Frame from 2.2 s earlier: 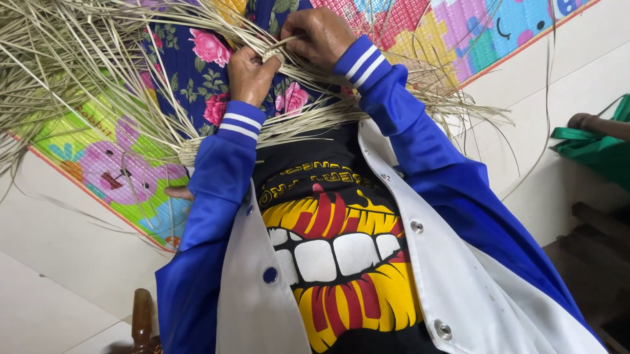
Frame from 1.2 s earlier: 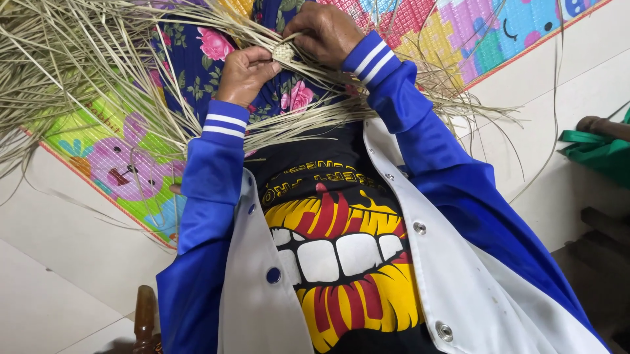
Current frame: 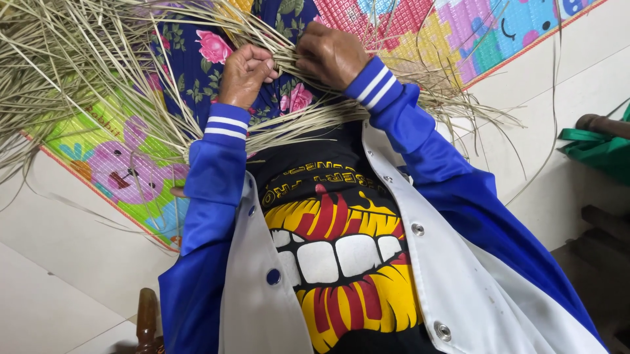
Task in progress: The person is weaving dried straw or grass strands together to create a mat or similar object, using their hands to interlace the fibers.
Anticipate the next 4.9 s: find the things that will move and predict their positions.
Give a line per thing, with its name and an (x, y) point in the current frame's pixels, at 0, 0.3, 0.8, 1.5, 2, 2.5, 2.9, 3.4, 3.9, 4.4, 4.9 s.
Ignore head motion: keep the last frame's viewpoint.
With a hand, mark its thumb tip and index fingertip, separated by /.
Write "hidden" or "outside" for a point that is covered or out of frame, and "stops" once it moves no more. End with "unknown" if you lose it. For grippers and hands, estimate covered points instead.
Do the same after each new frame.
partly woven straw bundle: (283, 59) (284, 58) (285, 59) (284, 60) (287, 65) (289, 69) (288, 72) (285, 73) (284, 74) (285, 77) (279, 73)
left hand: (273, 64)/(270, 59) (273, 65)/(270, 58) (274, 65)/(271, 59) (273, 65)/(270, 59) (272, 65)/(269, 61) (280, 66)/(279, 61) (282, 67)/(277, 65) (278, 68)/(275, 63) (273, 73)/(275, 68) (279, 79)/(271, 68) (275, 71)/(269, 69)
right hand: (302, 59)/(305, 54) (298, 52)/(304, 53) (298, 47)/(296, 38) (303, 48)/(304, 47) (302, 76)/(301, 74) (296, 84)/(297, 81) (294, 78)/(299, 70) (297, 73)/(302, 72) (297, 71)/(302, 72) (293, 65)/(291, 57) (286, 58)/(285, 55)

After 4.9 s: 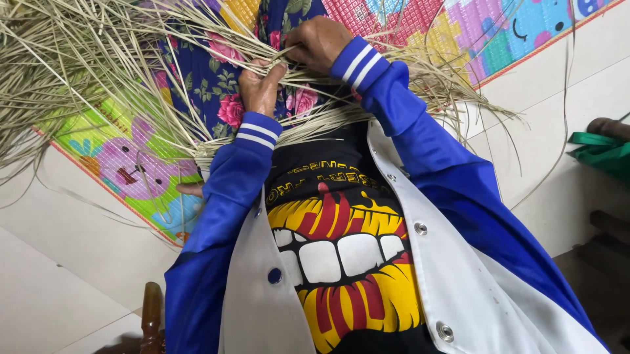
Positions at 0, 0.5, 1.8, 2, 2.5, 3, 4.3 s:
partly woven straw bundle: (285, 69) (288, 71) (296, 67) (299, 66) (296, 69) (306, 60) (292, 65)
left hand: (282, 67)/(276, 65) (275, 69)/(275, 63) (272, 28)/(286, 58) (289, 46)/(293, 58) (308, 84)/(302, 57) (295, 75)/(295, 26) (280, 42)/(278, 54)
right hand: (293, 54)/(292, 51) (296, 72)/(307, 69) (303, 88)/(316, 79) (312, 69)/(325, 82) (308, 64)/(319, 72) (319, 61)/(331, 69) (306, 54)/(307, 52)

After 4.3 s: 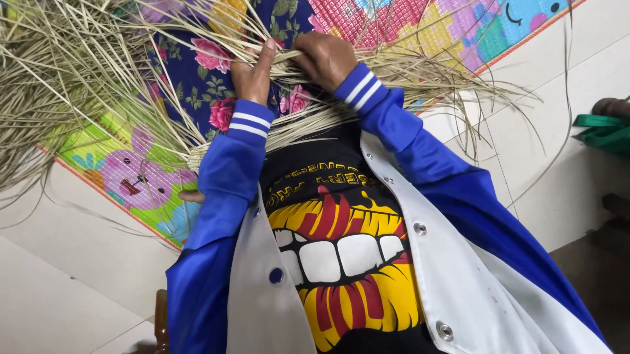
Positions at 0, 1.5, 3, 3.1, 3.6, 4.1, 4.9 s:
left hand: (270, 43)/(269, 54) (261, 45)/(253, 63) (263, 46)/(258, 64) (262, 47)/(264, 65) (263, 47)/(268, 67) (262, 47)/(266, 67) (264, 44)/(261, 63)
right hand: (297, 52)/(298, 51) (284, 57)/(290, 44) (305, 88)/(307, 84) (301, 94)/(305, 89) (311, 65)/(310, 46) (307, 54)/(310, 49) (296, 87)/(289, 72)

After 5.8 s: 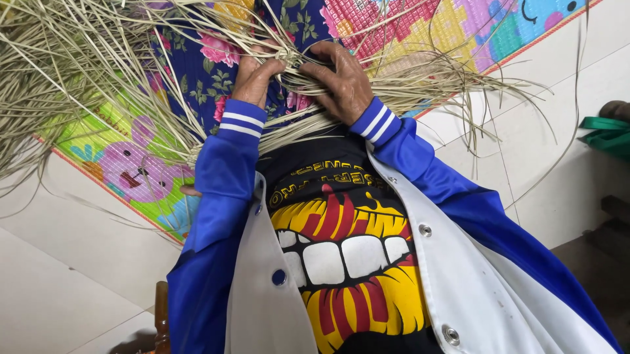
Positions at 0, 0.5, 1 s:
right hand: (314, 87)/(302, 64) (311, 80)/(302, 60) (309, 75)/(300, 51)

